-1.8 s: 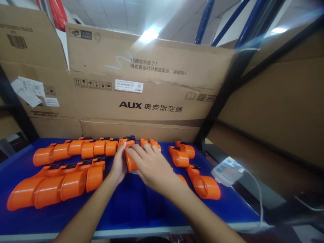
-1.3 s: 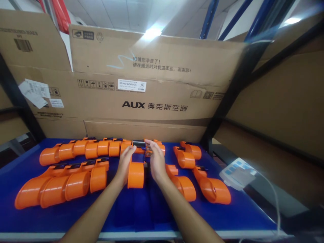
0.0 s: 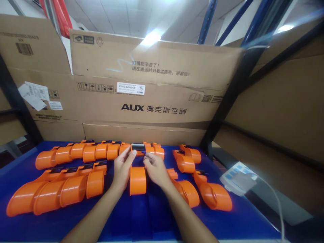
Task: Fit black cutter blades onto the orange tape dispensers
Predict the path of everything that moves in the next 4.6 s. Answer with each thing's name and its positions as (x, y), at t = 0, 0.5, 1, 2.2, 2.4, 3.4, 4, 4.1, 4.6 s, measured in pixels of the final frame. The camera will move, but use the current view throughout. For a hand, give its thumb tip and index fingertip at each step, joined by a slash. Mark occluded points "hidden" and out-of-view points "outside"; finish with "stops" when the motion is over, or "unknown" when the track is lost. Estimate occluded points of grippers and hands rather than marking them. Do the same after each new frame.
orange tape dispenser: (138, 178) (138, 178) (129, 172) (132, 176) (136, 180) (138, 185) (140, 185) (140, 186) (135, 188)
black cutter blade: (138, 147) (138, 147) (131, 144) (135, 145) (141, 149) (136, 152) stops
left hand: (136, 150)/(134, 145) (136, 150)/(136, 146) (127, 147)/(129, 151) (132, 147)/(130, 144) (137, 151)/(135, 147) (140, 153)/(138, 156) (141, 154)/(139, 157) (141, 155)/(140, 157) (139, 152)/(140, 156)
right hand: (144, 157)/(142, 161) (145, 157)/(145, 163) (137, 164)/(137, 163) (144, 155)/(144, 148) (144, 156)/(146, 145) (143, 160)/(140, 150) (145, 168)/(141, 149) (145, 170)/(141, 150) (144, 161)/(142, 149)

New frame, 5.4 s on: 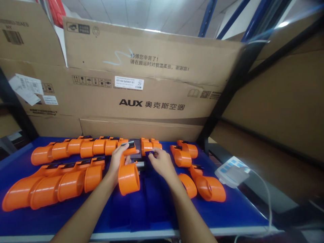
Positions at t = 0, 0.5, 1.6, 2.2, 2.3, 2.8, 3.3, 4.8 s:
orange tape dispenser: (128, 175) (125, 171) (124, 175) (123, 175) (124, 174) (128, 176) (135, 184) (121, 168)
black cutter blade: (131, 144) (126, 143) (143, 147) (140, 163) (139, 163) (137, 164) stops
left hand: (129, 142)/(133, 148) (125, 141)/(132, 145) (126, 139)/(135, 150) (124, 139)/(130, 146) (125, 139)/(131, 147) (129, 140)/(134, 151) (139, 148)/(138, 152) (122, 139)/(123, 141)
right hand: (151, 153)/(150, 155) (147, 166)/(142, 163) (146, 150)/(144, 144) (143, 163)/(140, 161) (142, 164)/(140, 162) (144, 155)/(140, 152) (142, 150)/(142, 151) (141, 155)/(138, 156)

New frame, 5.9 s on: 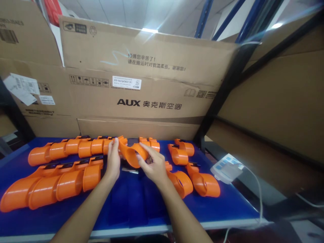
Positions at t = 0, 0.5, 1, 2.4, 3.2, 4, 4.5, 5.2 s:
orange tape dispenser: (133, 154) (166, 135) (165, 147) (166, 151) stops
orange tape dispenser: (179, 155) (179, 155) (179, 155) (177, 135) (128, 167) (136, 172) (134, 172) (124, 166)
black cutter blade: (176, 146) hidden hidden (173, 123) (132, 140) (136, 143) (135, 142) (127, 139)
left hand: (116, 138)/(120, 139) (131, 144)/(129, 144) (130, 144)/(130, 144) (132, 145)/(132, 146) (130, 143)/(129, 144) (135, 146)/(132, 140) (134, 146)/(132, 142) (123, 141)/(125, 148)
right hand: (138, 155)/(139, 142) (167, 132)/(172, 129) (163, 141)/(169, 140) (175, 132)/(182, 128) (140, 145)/(139, 148) (142, 154)/(141, 152) (142, 151)/(140, 149) (140, 169)/(140, 170)

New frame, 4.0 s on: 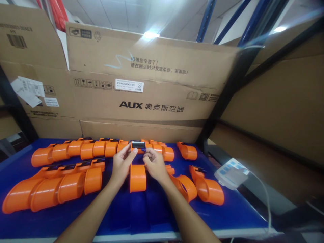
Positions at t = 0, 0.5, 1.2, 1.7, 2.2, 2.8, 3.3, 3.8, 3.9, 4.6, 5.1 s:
orange tape dispenser: (138, 175) (136, 175) (126, 170) (128, 171) (131, 173) (139, 182) (138, 183) (137, 180) stops
black cutter blade: (138, 145) (137, 144) (129, 142) (131, 141) (135, 145) (138, 150) (137, 151) (135, 149) stops
left hand: (136, 149)/(134, 143) (136, 148)/(134, 145) (125, 144)/(126, 150) (127, 144)/(126, 151) (132, 146)/(132, 148) (141, 152)/(140, 151) (141, 152)/(140, 152) (138, 150)/(136, 150) (139, 150)/(137, 151) (139, 151)/(137, 154) (136, 148)/(135, 150)
right hand: (144, 157)/(143, 154) (143, 154)/(142, 152) (142, 173)/(142, 173) (143, 180)/(140, 181) (141, 156)/(142, 147) (144, 156)/(143, 149) (144, 157)/(141, 149) (144, 160)/(141, 144) (145, 160)/(142, 144) (145, 163)/(141, 147) (142, 157)/(142, 145)

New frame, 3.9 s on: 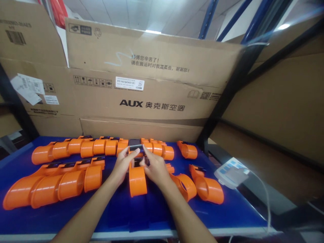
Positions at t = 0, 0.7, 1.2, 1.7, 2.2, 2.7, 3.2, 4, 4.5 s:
orange tape dispenser: (137, 178) (137, 180) (136, 179) (137, 182) (136, 183) (125, 172) (120, 169) (119, 163) (126, 170)
black cutter blade: (135, 147) (135, 149) (135, 147) (136, 150) (136, 150) (127, 144) (122, 141) (116, 139) (124, 141)
left hand: (139, 149)/(137, 150) (139, 149)/(137, 152) (136, 146)/(135, 149) (139, 149)/(138, 151) (138, 149)/(138, 151) (126, 141)/(128, 146) (119, 140)/(124, 144) (113, 137)/(119, 139) (122, 138)/(125, 145)
right hand: (145, 158)/(142, 143) (145, 161)/(141, 145) (142, 156)/(142, 143) (145, 157)/(142, 147) (145, 157)/(141, 147) (147, 151)/(144, 154) (138, 168)/(136, 168) (138, 160)/(137, 160) (129, 166)/(129, 163)

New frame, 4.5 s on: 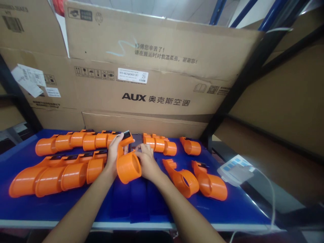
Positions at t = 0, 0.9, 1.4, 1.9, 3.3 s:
orange tape dispenser: (128, 164) (136, 176) (122, 164) (118, 160) (131, 173)
black cutter blade: (126, 135) (139, 144) (148, 142) (139, 154) (139, 159)
left hand: (124, 132)/(127, 139) (140, 142)/(140, 145) (121, 131)/(128, 137) (114, 132)/(124, 134) (132, 137)/(134, 150)
right hand: (131, 160)/(131, 158) (143, 148)/(141, 141) (150, 144)/(150, 141) (144, 153)/(141, 149) (147, 144)/(144, 142)

